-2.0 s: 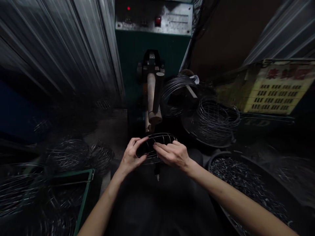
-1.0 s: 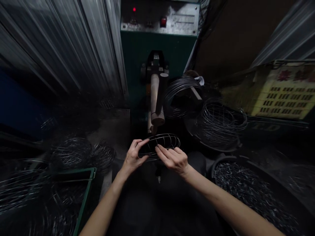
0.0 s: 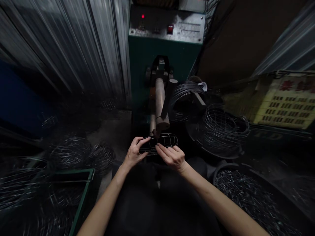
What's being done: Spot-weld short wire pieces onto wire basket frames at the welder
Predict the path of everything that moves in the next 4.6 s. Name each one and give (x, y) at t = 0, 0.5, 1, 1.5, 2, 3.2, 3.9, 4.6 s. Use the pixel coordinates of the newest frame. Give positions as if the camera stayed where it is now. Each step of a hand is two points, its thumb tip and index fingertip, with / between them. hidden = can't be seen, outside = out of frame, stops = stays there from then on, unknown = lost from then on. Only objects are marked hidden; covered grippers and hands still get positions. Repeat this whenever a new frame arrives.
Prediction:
right hand: (160, 150)/(156, 147) (160, 150)/(156, 148) (160, 150)/(156, 148) (159, 152)/(156, 152) (160, 153)/(157, 152) (157, 155)/(155, 148) (172, 152)/(171, 149) (161, 154)/(155, 146)

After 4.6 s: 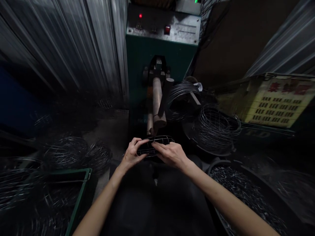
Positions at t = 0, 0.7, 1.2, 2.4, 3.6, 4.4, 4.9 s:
round wire basket frame: (156, 146) (157, 145) (157, 146) (155, 142) (157, 150) (161, 154) (159, 152)
left hand: (146, 153)/(148, 140) (147, 152)/(148, 140) (147, 152)/(148, 140) (145, 149)/(147, 137) (142, 157)/(140, 145) (149, 157)/(156, 144) (146, 155)/(153, 143)
right hand: (158, 151)/(152, 145) (159, 150)/(154, 148) (158, 151)/(154, 148) (158, 147)/(153, 145) (221, 213)/(223, 218) (166, 152)/(159, 149) (159, 156)/(156, 149)

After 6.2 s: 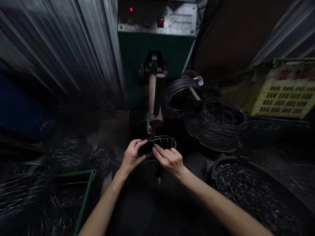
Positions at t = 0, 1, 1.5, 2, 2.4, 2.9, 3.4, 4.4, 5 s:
round wire basket frame: (157, 147) (158, 148) (158, 148) (156, 144) (156, 143) (155, 142) (154, 141) (151, 142) (156, 152)
left hand: (145, 153)/(146, 141) (146, 153)/(148, 141) (148, 152)/(148, 139) (145, 149)/(147, 137) (144, 149)/(146, 137) (143, 148)/(145, 137) (144, 148)/(145, 137) (140, 148)/(132, 135) (143, 156)/(142, 142)
right hand: (158, 151)/(154, 148) (160, 153)/(155, 149) (160, 150)/(156, 146) (157, 147)/(152, 144) (158, 147)/(153, 144) (157, 148)/(152, 144) (156, 148)/(152, 145) (227, 203)/(227, 203) (230, 213)/(233, 217)

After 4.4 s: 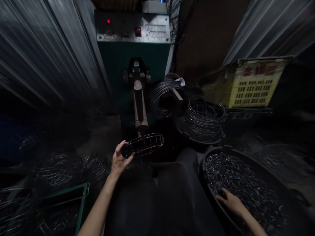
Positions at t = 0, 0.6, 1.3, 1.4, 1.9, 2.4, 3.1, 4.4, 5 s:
round wire basket frame: (143, 146) (149, 154) (151, 156) (150, 156) (150, 154) (149, 150) (147, 149) (145, 150) (144, 156)
left hand: (133, 153)/(123, 141) (136, 160)/(134, 147) (139, 161)/(143, 146) (138, 161)/(141, 146) (139, 159)/(140, 145) (137, 158)/(139, 144) (135, 157)/(138, 144) (132, 158)/(122, 147) (133, 160)/(131, 148)
right hand: (220, 191)/(220, 191) (223, 200)/(225, 203) (155, 161)/(151, 154) (154, 155)/(148, 151) (152, 153)/(146, 153) (152, 153)/(146, 152) (151, 154)/(144, 153) (219, 197)/(219, 197) (224, 176)/(224, 174)

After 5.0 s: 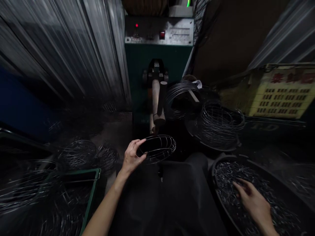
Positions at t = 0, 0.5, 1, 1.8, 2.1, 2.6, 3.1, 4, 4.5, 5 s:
round wire basket frame: (156, 149) (156, 148) (157, 150) (157, 151) (159, 151) (159, 149) (160, 149) (158, 143) (157, 142) (156, 142)
left hand: (145, 151)/(145, 140) (146, 150)/(148, 139) (146, 152)/(148, 140) (146, 153)/(148, 141) (148, 153)/(150, 141) (148, 152)/(150, 140) (147, 152)/(149, 141) (148, 147)/(149, 136) (147, 145)/(149, 135) (144, 146)/(143, 135)
right hand: (235, 183)/(236, 181) (242, 183)/(243, 183) (236, 171)/(238, 171) (160, 151)/(156, 147) (160, 150)/(158, 147) (160, 149)/(159, 145) (164, 151)/(157, 149) (161, 147)/(155, 144) (160, 145)/(154, 143) (232, 198)/(233, 197)

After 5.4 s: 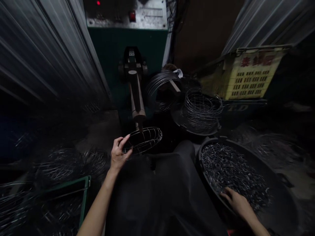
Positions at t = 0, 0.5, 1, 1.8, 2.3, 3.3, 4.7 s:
round wire basket frame: (142, 141) (145, 145) (142, 146) (139, 152) (148, 155) (146, 145) (141, 141)
left hand: (131, 147)/(128, 136) (133, 153)/(130, 140) (134, 151)/(131, 139) (140, 156)/(137, 141) (140, 159)/(137, 143) (137, 150)/(136, 138) (132, 148)/(122, 134)
right hand: (223, 192)/(225, 194) (228, 176)/(228, 174) (241, 190)/(238, 191) unknown

